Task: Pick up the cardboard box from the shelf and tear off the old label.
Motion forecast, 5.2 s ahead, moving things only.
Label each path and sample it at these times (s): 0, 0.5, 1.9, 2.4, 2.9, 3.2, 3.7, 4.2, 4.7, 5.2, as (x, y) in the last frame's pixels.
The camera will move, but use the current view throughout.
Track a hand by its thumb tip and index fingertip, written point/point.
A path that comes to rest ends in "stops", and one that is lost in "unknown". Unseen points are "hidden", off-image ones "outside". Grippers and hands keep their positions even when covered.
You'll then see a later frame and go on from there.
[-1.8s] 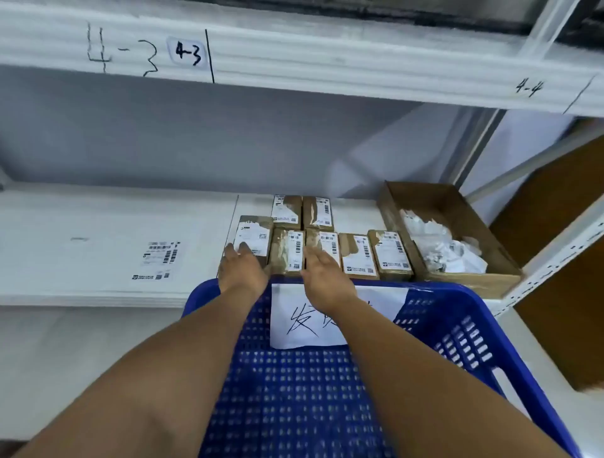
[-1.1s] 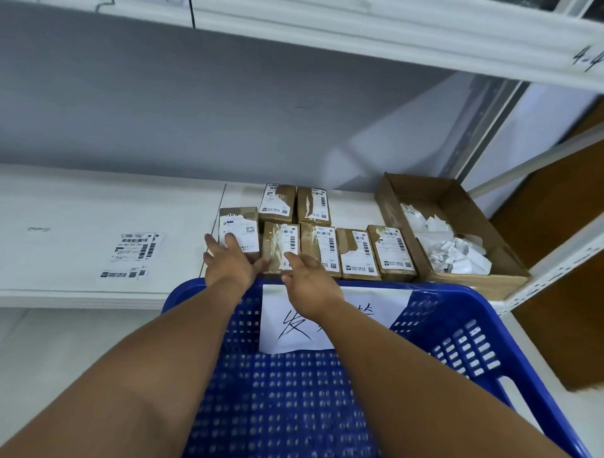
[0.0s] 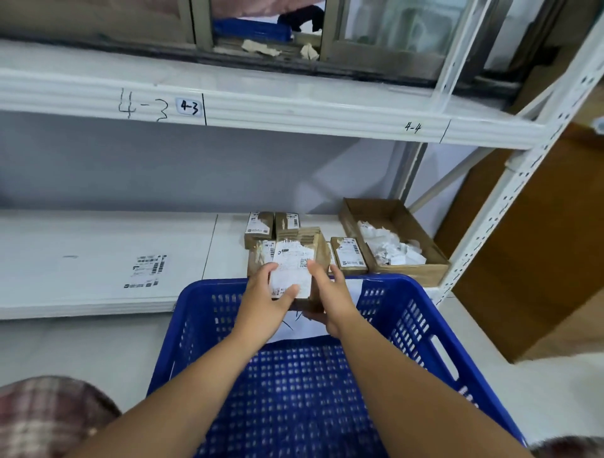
small taped cardboard box: (298, 268) (299, 278) (286, 282) (277, 288) (293, 283) (298, 281) (299, 283) (299, 287) (299, 263) (313, 243)
old torn white shipping label: (292, 270) (287, 274) (279, 269) (283, 280) (290, 275) (297, 276) (299, 276) (295, 274) (293, 253) (310, 234)
left hand: (296, 283)/(278, 260) (294, 302)/(294, 291) (283, 280)/(284, 286) (267, 270)/(270, 276) (310, 293)/(302, 289) (307, 295)/(305, 286) (296, 282)/(300, 275) (286, 277)/(291, 280) (285, 252)/(285, 260) (302, 231)/(303, 237)
right hand: (306, 262)/(324, 261) (300, 272)/(322, 279) (285, 289)/(309, 273) (289, 305)/(297, 280) (299, 298)/(308, 278) (304, 300)/(308, 274) (304, 292)/(314, 278) (303, 292)/(317, 274) (303, 269)/(319, 253) (316, 252)/(328, 236)

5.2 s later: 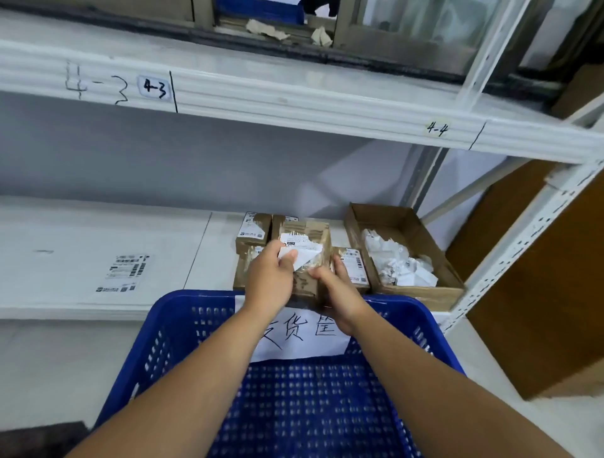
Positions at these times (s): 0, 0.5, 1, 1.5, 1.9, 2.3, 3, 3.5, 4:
small taped cardboard box: (304, 262) (272, 281) (277, 285) (291, 297) (281, 303) (273, 305) (291, 317) (295, 316) (289, 312)
old torn white shipping label: (300, 251) (261, 269) (260, 280) (274, 295) (268, 299) (259, 297) (269, 318) (268, 311) (256, 304)
left hand: (291, 247)/(292, 254) (242, 257)/(251, 270) (244, 267)/(254, 273) (265, 281)/(271, 291) (285, 290)/(276, 284) (263, 290)/(260, 305) (265, 294)/(266, 307) (257, 296)/(264, 300) (244, 292)/(249, 293)
right hand: (307, 272)/(325, 251) (277, 290)/(299, 262) (286, 299)/(307, 270) (282, 299)/(301, 278) (274, 298)/(309, 276) (265, 306)/(297, 281) (290, 318)/(306, 298) (296, 314)/(300, 305) (291, 306)/(288, 305)

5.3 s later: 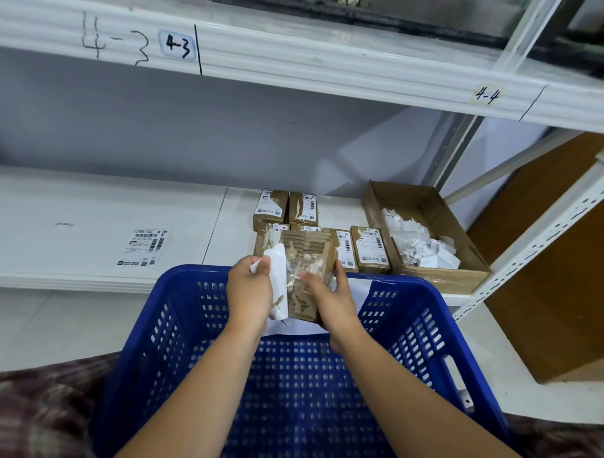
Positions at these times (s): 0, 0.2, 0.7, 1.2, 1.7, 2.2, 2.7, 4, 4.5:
small taped cardboard box: (306, 275) (315, 273) (322, 271) (324, 255) (317, 243) (313, 230) stops
old torn white shipping label: (276, 280) (281, 280) (286, 286) (259, 283) (270, 262) (293, 240) (314, 239) (420, 253) (422, 252)
left hand: (260, 255)/(269, 258) (264, 259)/(273, 263) (269, 268)/(278, 263) (238, 258)/(249, 263) (269, 224)/(276, 237) (295, 245)/(288, 231) (308, 234)/(309, 224) (373, 257)/(386, 255) (348, 244)/(358, 235)
right hand: (296, 272)/(324, 257) (312, 272)/(331, 258) (325, 270)/(336, 261) (329, 251)/(334, 250) (320, 234)/(326, 237) (318, 217)/(320, 229) (336, 218)/(335, 224) (397, 260)/(402, 266) (386, 256)/(385, 247)

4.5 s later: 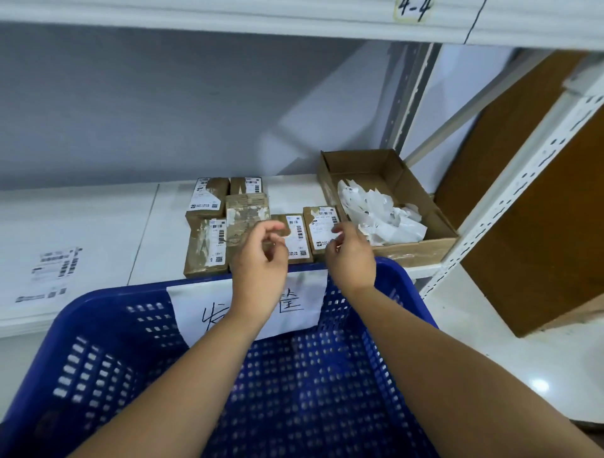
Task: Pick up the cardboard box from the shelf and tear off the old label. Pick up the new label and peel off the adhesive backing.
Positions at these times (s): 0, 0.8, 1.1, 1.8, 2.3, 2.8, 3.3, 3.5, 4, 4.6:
new white shipping label: (53, 272) (53, 272) (53, 272) (70, 263) (134, 246) (231, 220) (264, 280) (255, 288) (241, 310) (229, 317)
left hand: (278, 238)/(287, 226) (149, 244)/(158, 243) (84, 265)/(91, 261) (54, 287)/(64, 283) (129, 219)/(131, 223) (246, 265)/(229, 261) (220, 249)/(211, 234) (211, 249)/(218, 241) (179, 265)/(192, 271) (176, 290)/(187, 289)
right hand: (335, 240)/(334, 229) (188, 256)/(182, 252) (156, 267)/(151, 265) (147, 274)/(143, 276) (151, 216)/(147, 233) (247, 221)/(226, 223) (286, 256)/(271, 261) (273, 257)/(256, 267) (238, 256)/(226, 259) (212, 268)/(211, 262)

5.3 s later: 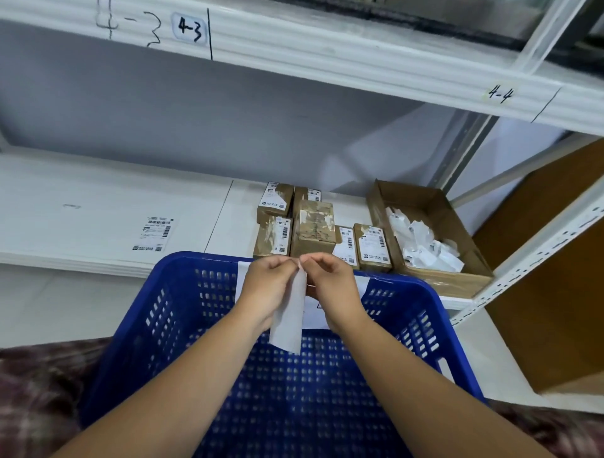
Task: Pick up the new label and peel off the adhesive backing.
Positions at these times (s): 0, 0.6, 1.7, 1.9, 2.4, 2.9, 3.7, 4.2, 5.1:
new white shipping label: (292, 304) (320, 293) (357, 270) (336, 269) (332, 268) (311, 253) (292, 239) (312, 249) (331, 277)
white label backing paper: (286, 312) (318, 279) (312, 326) (316, 343) (314, 325) (315, 309) (360, 267) (409, 241) (419, 239)
left hand: (294, 261)/(304, 264) (286, 279)/(293, 277) (325, 294)/(316, 284) (324, 297)/(317, 271) (306, 279)/(303, 276) (291, 266)/(294, 269) (277, 251)/(280, 256) (296, 254)/(301, 258) (315, 274)/(318, 283)
right hand: (301, 258)/(294, 263) (332, 276)/(324, 281) (372, 282)/(362, 288) (348, 282)/(337, 286) (331, 283)/(319, 286) (297, 300)/(306, 279) (364, 269)/(372, 256) (428, 255)/(420, 247) (407, 265)/(411, 258)

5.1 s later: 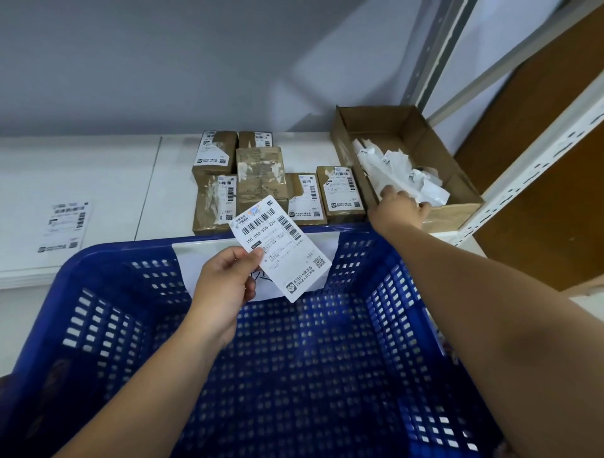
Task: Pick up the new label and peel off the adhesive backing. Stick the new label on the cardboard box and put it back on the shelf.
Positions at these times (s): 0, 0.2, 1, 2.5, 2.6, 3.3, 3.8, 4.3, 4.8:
small taped cardboard box: (261, 178) (261, 178) (261, 178) (241, 260) (245, 264) (247, 263) (254, 265) (250, 268) (247, 269)
new white shipping label: (280, 248) (279, 243) (268, 214) (268, 226) (273, 229) (263, 243) (265, 250) (264, 255) (265, 260)
left hand: (259, 249)/(263, 261) (255, 242)/(260, 251) (230, 207)/(242, 219) (220, 211)/(229, 203) (217, 213)/(225, 205) (214, 226)/(216, 211) (214, 233)/(210, 216) (211, 236)/(204, 214) (217, 240)/(202, 216)
right hand: (381, 208)/(385, 198) (376, 200)/(381, 180) (290, 210)/(287, 210) (285, 227)/(273, 229) (291, 230)/(277, 232) (283, 240)/(276, 245) (283, 243)/(276, 250) (285, 243)/(278, 255) (286, 244)/(282, 258)

